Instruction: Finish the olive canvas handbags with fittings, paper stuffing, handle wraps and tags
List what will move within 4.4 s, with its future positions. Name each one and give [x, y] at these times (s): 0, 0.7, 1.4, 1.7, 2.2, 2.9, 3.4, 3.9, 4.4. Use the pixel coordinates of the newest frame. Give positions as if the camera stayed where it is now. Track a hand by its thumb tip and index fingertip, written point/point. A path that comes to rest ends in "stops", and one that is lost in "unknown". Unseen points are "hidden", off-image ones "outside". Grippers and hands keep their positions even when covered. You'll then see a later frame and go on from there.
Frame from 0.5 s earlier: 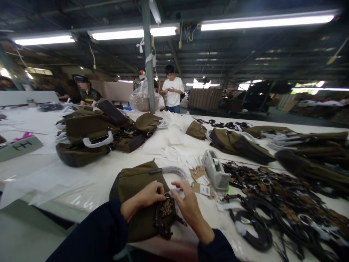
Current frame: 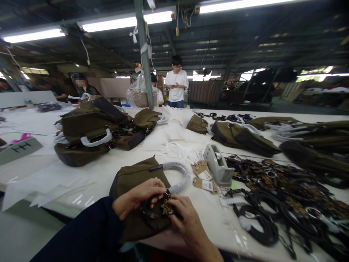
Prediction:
braided brown bag charm: [162, 207] [144, 207] [150, 203] [153, 201] [150, 202] [149, 203] stops
left hand: [166, 190]/[164, 191] [159, 183]/[159, 196] [165, 190]/[167, 194] [165, 193]/[165, 197] [163, 194]/[162, 196] [163, 191]/[160, 196] [161, 192]/[161, 194] stops
right hand: [172, 214]/[167, 203] [160, 198]/[151, 193] [165, 194]/[164, 191] [187, 206]/[185, 201] [239, 254]/outside [242, 240]/[250, 254] [207, 206]/[205, 206] [203, 200]/[202, 201] [199, 203]/[197, 203]

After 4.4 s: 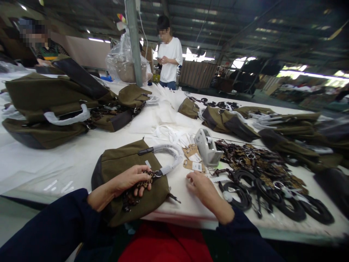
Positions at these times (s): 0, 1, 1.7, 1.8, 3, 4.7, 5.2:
braided brown bag charm: [139, 187] [139, 186] [138, 187] [138, 187] [142, 182] [151, 182] [147, 178]
thin white tag string: hidden [162, 204] [169, 207] [174, 220] [166, 200] hidden hidden
left hand: [153, 177]/[152, 178] [151, 176]/[151, 176] [150, 177]/[151, 177] [150, 177]/[151, 177] [150, 165]/[151, 176] [150, 180]/[148, 179] [151, 182]/[147, 178]
right hand: [189, 183]/[187, 183] [164, 191]/[163, 191] [162, 189]/[159, 189] [162, 189]/[160, 189] [160, 186]/[159, 189] unknown

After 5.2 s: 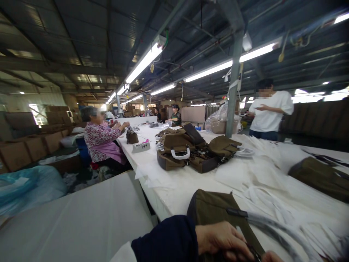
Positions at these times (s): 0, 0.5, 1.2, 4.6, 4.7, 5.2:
braided brown bag charm: [248, 255] outside outside outside outside outside
left hand: outside/[246, 254] [260, 258]/[254, 259] [261, 258]/outside outside outside outside

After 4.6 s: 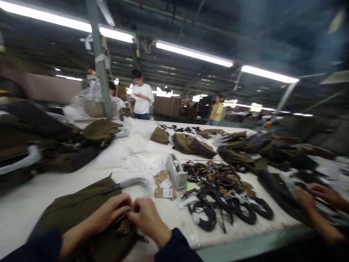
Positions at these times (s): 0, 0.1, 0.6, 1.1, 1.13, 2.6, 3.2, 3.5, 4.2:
braided brown bag charm: [123, 226] [118, 228] [110, 231] [116, 230] [115, 230] [119, 230] hidden hidden [131, 236]
thin white tag string: hidden hidden hidden hidden hidden hidden [130, 207] [131, 202] [136, 213]
left hand: [133, 209]/[130, 212] [128, 212]/[127, 213] [127, 210]/[127, 210] [128, 209]/[130, 210] [128, 209]/[130, 210] [125, 211]/[125, 212] [122, 193]/[122, 198] [127, 202]/[127, 202] [136, 212]/[133, 216]
right hand: [129, 220]/[127, 220] [130, 217]/[128, 218] [127, 214]/[127, 216] [132, 213]/[131, 215] [132, 213]/[131, 215] [132, 214]/[129, 213] [135, 203]/[130, 204] [138, 200]/[135, 196] [140, 207]/[139, 214]

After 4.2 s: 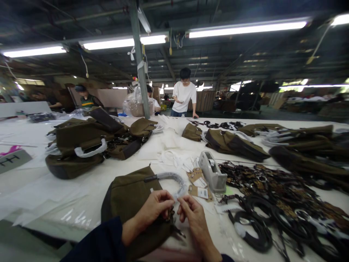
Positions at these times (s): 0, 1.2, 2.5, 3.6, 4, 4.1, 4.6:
braided brown bag charm: [171, 218] [171, 218] [171, 218] [167, 206] [166, 203] [163, 201] [155, 196]

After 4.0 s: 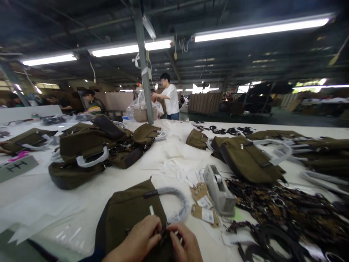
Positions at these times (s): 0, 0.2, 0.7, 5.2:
braided brown bag charm: [164, 237] [161, 236] [152, 228] hidden
left hand: [157, 240]/[159, 237] [158, 231]/[158, 234] [157, 220]/[154, 228] unknown

